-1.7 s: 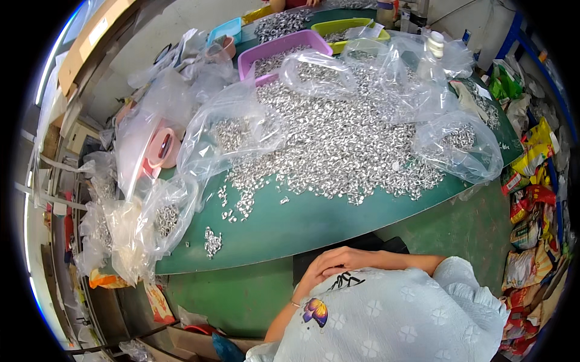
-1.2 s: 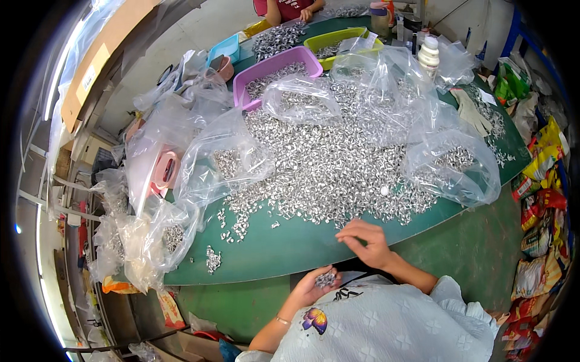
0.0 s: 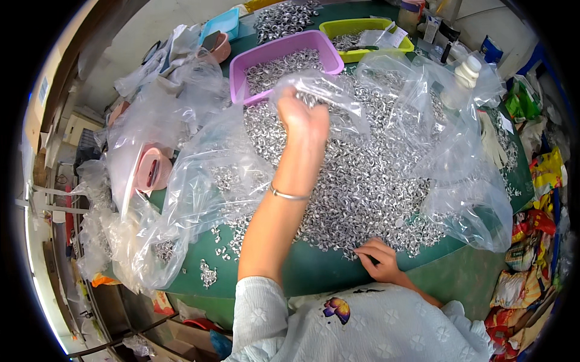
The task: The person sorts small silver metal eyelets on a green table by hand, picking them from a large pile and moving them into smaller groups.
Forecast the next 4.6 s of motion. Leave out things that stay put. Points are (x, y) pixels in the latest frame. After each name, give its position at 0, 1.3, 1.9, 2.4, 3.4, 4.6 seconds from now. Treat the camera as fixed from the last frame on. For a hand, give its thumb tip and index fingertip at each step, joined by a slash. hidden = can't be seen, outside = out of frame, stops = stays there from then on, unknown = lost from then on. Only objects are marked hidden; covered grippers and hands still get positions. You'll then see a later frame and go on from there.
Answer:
left hand: (293, 86)/(307, 72) (286, 255)/(290, 246) (288, 254)/(291, 245) (291, 253)/(294, 244) (291, 244)/(292, 231) (217, 193)/(204, 177)
right hand: (359, 254)/(357, 250) (338, 102)/(338, 94) (335, 106)/(344, 102) (334, 95)/(338, 85) (308, 216)/(307, 213) (364, 110)/(358, 100)

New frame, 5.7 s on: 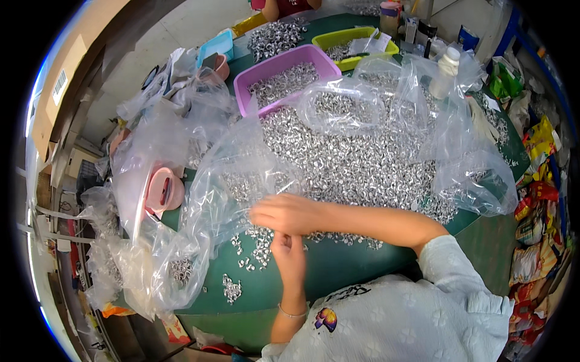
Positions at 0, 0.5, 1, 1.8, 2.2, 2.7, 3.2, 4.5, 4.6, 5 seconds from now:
single silver eyelet: hidden hidden hidden (241, 280) (241, 280) (245, 280) (245, 280) (247, 297) (245, 291) (242, 280)
left hand: (298, 227)/(295, 216) (289, 247)/(287, 235) (249, 307)/(234, 304) (252, 313)/(261, 309) (257, 305)/(267, 305) (261, 305)/(272, 307) (260, 308)/(270, 310) (254, 312)/(249, 306) (256, 311)/(252, 304) (251, 318)/(253, 307)
right hand: (271, 218)/(261, 212) (289, 209)/(277, 204) (308, 286)/(297, 281) (248, 274)/(231, 268) (246, 271)/(234, 266) (253, 280)/(250, 276) (253, 282)/(252, 278) (254, 295)/(254, 295) (251, 288)/(252, 287) (232, 272)/(224, 262)

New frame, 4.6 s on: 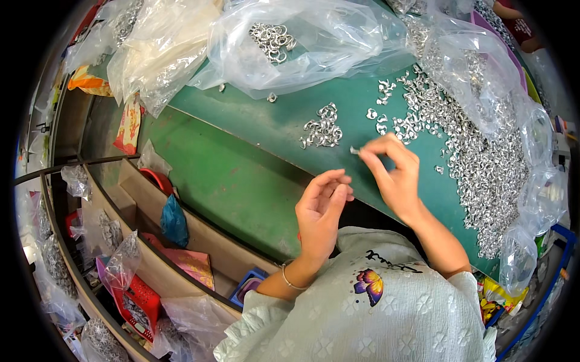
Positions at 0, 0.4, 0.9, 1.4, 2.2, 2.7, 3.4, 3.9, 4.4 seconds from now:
small cluster of silver eyelets: (322, 129) (322, 129) (309, 141) (309, 158) (308, 179) (316, 214) (455, 85) hidden hidden
single silver eyelet: (354, 150) (345, 133) hidden hidden hidden hidden hidden hidden hidden
left hand: (340, 187)/(342, 173) (283, 184)/(298, 171) (310, 162)/(337, 179) (300, 153)/(332, 163) (300, 165)/(314, 170) (319, 197)/(331, 201) (452, 63)/(447, 61) (478, 88)/(465, 57) (390, 139)/(391, 110)
right hand: (362, 154)/(366, 153) (346, 112)/(344, 94) (302, 157)/(288, 129) (310, 196)/(293, 175) (302, 210)/(288, 200) (393, 204)/(385, 196) (434, 200)/(431, 194) (435, 197)/(433, 191) (405, 121)/(417, 97)

